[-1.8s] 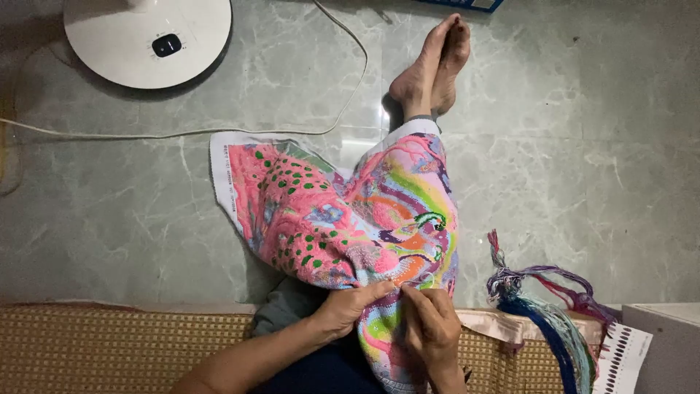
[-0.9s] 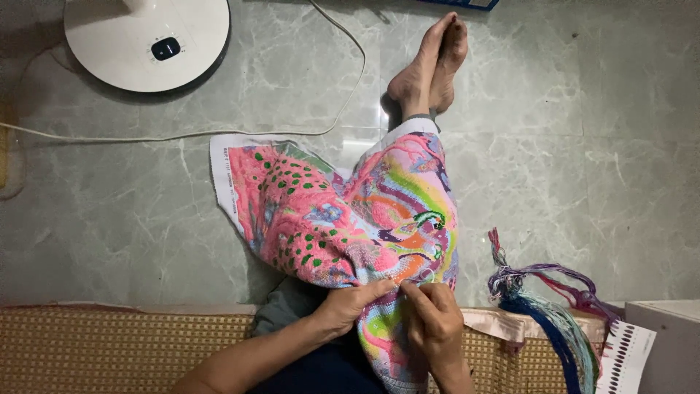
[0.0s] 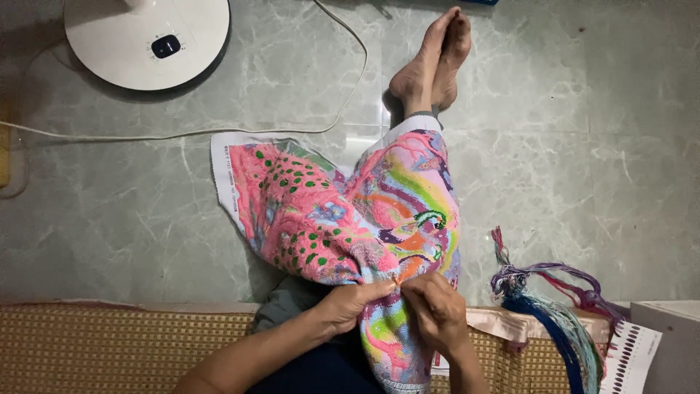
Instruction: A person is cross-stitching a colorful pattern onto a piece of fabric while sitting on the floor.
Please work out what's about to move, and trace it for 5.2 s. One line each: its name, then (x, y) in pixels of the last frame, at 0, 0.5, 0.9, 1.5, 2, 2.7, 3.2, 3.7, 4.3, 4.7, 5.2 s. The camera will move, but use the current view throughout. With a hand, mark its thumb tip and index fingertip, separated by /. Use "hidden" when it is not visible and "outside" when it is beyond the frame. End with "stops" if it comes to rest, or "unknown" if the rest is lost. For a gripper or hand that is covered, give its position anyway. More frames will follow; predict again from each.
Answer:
right hand: (406, 294)/(404, 286) (411, 293)/(412, 282) (401, 294)/(403, 282) (470, 323)/(473, 327) (418, 48)/(449, 16) (407, 305)/(407, 287) (408, 308)/(405, 286) (403, 305)/(402, 283) (403, 297)/(401, 288) stops

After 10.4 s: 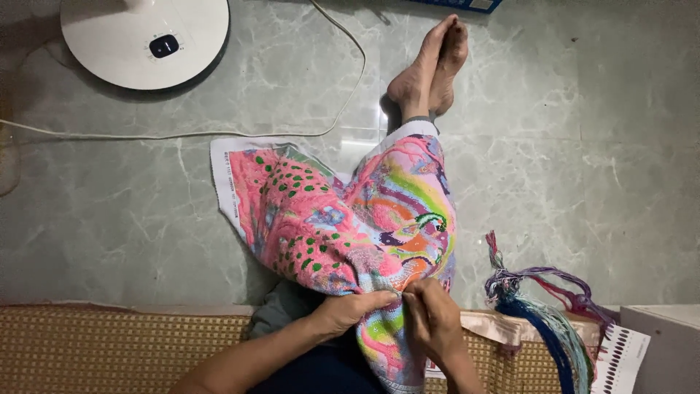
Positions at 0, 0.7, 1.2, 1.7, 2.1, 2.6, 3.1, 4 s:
sewing needle with thread: (402, 293) hidden hidden (420, 295) (400, 292) stops
right hand: (406, 295)/(405, 296) (389, 347)/(408, 351) (420, 48)/(449, 19) (426, 272)/(445, 261) (408, 305)/(405, 289) (409, 312)/(405, 287) (407, 304)/(403, 282) (406, 296)/(403, 288)

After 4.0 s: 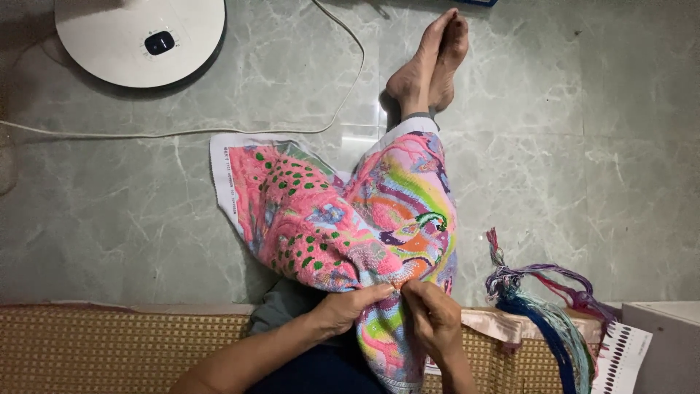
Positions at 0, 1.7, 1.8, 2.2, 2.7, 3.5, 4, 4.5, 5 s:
sewing needle with thread: (399, 286) hidden hidden (425, 288) (399, 288) stops

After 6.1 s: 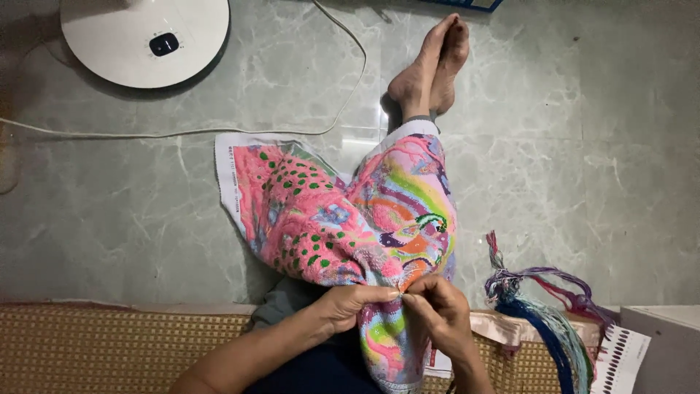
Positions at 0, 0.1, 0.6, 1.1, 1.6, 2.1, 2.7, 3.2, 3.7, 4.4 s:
right hand: (407, 299)/(410, 293) (407, 298)/(411, 293) (407, 302)/(404, 294) (407, 304)/(404, 292) (408, 299)/(404, 293) (403, 297)/(404, 292) (403, 297)/(405, 290) (391, 302)/(393, 283) (428, 47)/(457, 24) (414, 308)/(412, 289)

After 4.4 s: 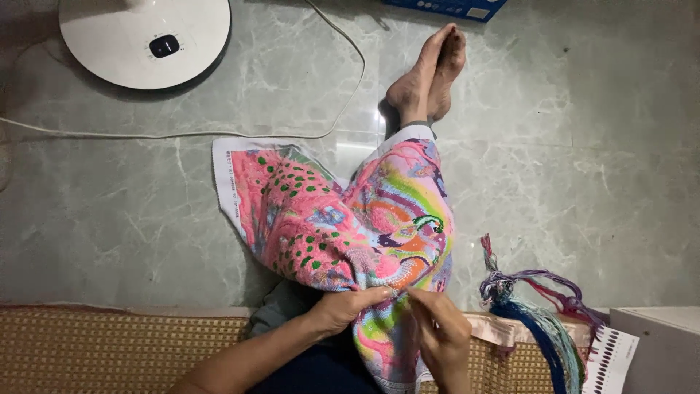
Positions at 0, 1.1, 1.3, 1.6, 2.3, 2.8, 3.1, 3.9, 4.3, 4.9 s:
right hand: (414, 309)/(412, 291) (405, 310)/(401, 285) (400, 310)/(398, 283) (401, 302)/(401, 286) (402, 299)/(397, 289) (408, 297)/(404, 297) (400, 297)/(402, 285) (439, 264)/(435, 264) (685, 262)/(677, 258) (398, 302)/(401, 288)

